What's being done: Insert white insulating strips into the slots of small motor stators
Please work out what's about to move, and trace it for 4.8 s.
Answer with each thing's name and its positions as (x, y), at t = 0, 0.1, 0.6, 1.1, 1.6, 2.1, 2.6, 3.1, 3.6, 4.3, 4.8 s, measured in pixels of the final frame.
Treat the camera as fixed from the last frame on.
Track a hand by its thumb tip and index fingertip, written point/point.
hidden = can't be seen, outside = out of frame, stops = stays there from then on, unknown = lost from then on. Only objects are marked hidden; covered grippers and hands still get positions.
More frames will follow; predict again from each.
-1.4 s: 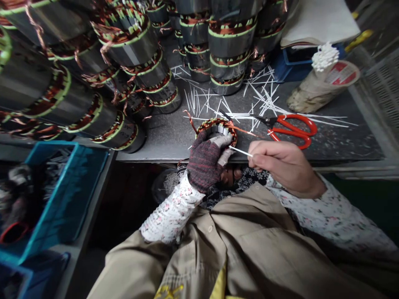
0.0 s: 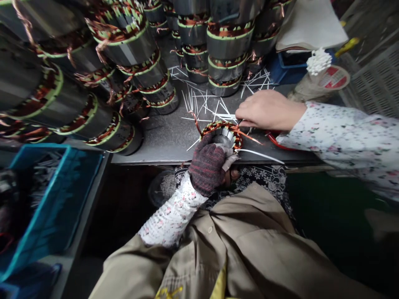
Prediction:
copper-wound motor stator: (221, 140) (222, 139) (222, 139) (222, 140) (227, 137) (228, 134) (229, 136) (225, 135) (226, 134) (223, 136) (227, 134)
white plastic tie strip: (262, 155) (263, 155) (262, 154) (261, 151) (233, 113) (240, 111) hidden hidden hidden hidden hidden
white plastic tie strip: hidden hidden hidden hidden hidden hidden (322, 73) (251, 154) (242, 148) (238, 151) (262, 142)
left hand: (237, 154)/(231, 157) (236, 154)/(232, 157) (236, 154)/(231, 157) (227, 161)/(226, 143) unknown
right hand: (233, 128)/(247, 122) (234, 126)/(241, 122) (224, 118)/(220, 112) (281, 101)/(264, 103) (234, 152)/(229, 148) (238, 150)/(235, 153) (316, 73)/(315, 78) (266, 181)/(263, 186) (245, 149)/(243, 157) (243, 154)/(250, 166) (273, 133)/(272, 150)

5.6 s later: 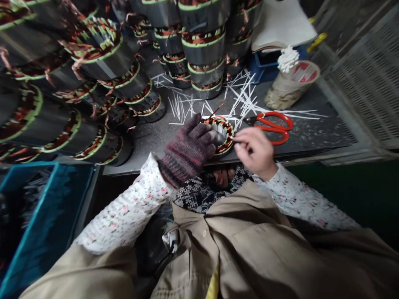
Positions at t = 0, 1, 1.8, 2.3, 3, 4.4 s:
copper-wound motor stator: (217, 135) (206, 135) (206, 135) (205, 135) (206, 136) (203, 138)
red-handled scissors: (268, 125) (268, 125) (268, 125) (268, 125) (268, 125) (242, 140)
white plastic tie strip: hidden (208, 90) (208, 91) (207, 89) (207, 89) (206, 98)
white plastic tie strip: hidden (235, 156) (225, 146) (222, 146) (223, 150) hidden
left hand: (212, 150)/(215, 151) (222, 151)/(219, 140) (220, 145)/(222, 141) (220, 146)/(223, 140) (221, 149)/(216, 148) (216, 160)/(205, 148)
right hand: (241, 140)/(236, 139) (254, 168)/(250, 177) (227, 144)/(229, 153) (223, 145)/(230, 153) (240, 149)/(244, 165) (231, 134)/(228, 125)

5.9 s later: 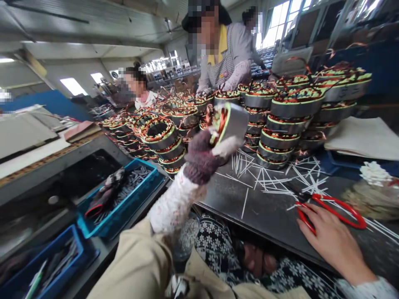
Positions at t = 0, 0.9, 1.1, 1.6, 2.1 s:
red-handled scissors: (321, 208) (327, 206) (331, 207) (334, 207) (336, 209)
pile of white strip offcuts: (274, 175) (274, 175) (274, 175) (303, 179) (337, 179)
left hand: (239, 135)/(224, 132) (229, 152)/(234, 140) (237, 154)/(240, 141) (276, 186)/(262, 167) (302, 179)/(298, 166)
right hand: (300, 218)/(297, 209) (306, 212)/(307, 206) (309, 212)/(311, 205) (310, 213)/(308, 207) (314, 213)/(311, 208)

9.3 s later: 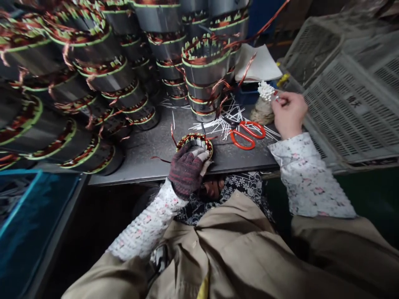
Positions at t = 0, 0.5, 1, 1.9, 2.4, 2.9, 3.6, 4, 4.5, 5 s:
copper-wound motor stator: (195, 151) (195, 151) (195, 151) (195, 151) (194, 152) (195, 150) (197, 151) (201, 151) (203, 151) (206, 150)
white plastic tie strip: hidden (218, 163) (211, 158) (208, 159) (210, 161) (209, 161) (215, 157) (214, 147) hidden hidden
left hand: (207, 163)/(210, 154) (211, 163)/(203, 141) (205, 158)/(204, 146) (208, 161)/(210, 154) (210, 164)/(191, 138) (206, 159)/(210, 153) (209, 162)/(207, 152) (217, 164)/(207, 144) (200, 167)/(201, 161) (203, 171)/(206, 166)

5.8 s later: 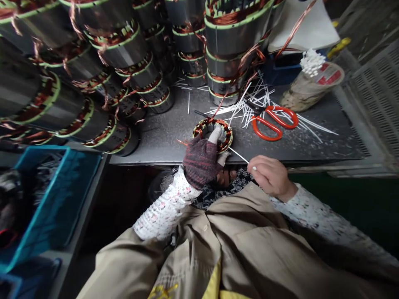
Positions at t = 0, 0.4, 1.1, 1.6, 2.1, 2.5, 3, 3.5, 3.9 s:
copper-wound motor stator: (213, 136) (213, 137) (212, 136) (214, 137) (221, 137) (224, 136) (217, 137) stops
white plastic tie strip: (240, 156) (241, 148) (226, 149) (241, 149) (245, 103) (247, 96) (226, 96) stops
white plastic tie strip: hidden hidden hidden hidden hidden hidden (330, 71) (239, 162) (232, 152)
left hand: (227, 152)/(222, 129) (225, 146)/(229, 140) (225, 148)/(230, 141) (229, 151)/(226, 149) (216, 151)/(225, 143) (222, 153)/(226, 150) (226, 153)/(224, 150) (230, 154)/(223, 149) (229, 153)/(223, 127)
right hand: (249, 168)/(248, 177) (235, 150)/(235, 147) (227, 148)/(236, 158) (249, 139)/(262, 155) (241, 146)/(233, 146) (262, 133)/(259, 135) (318, 74)/(318, 77) (257, 183)/(252, 187) (241, 156)/(237, 161)

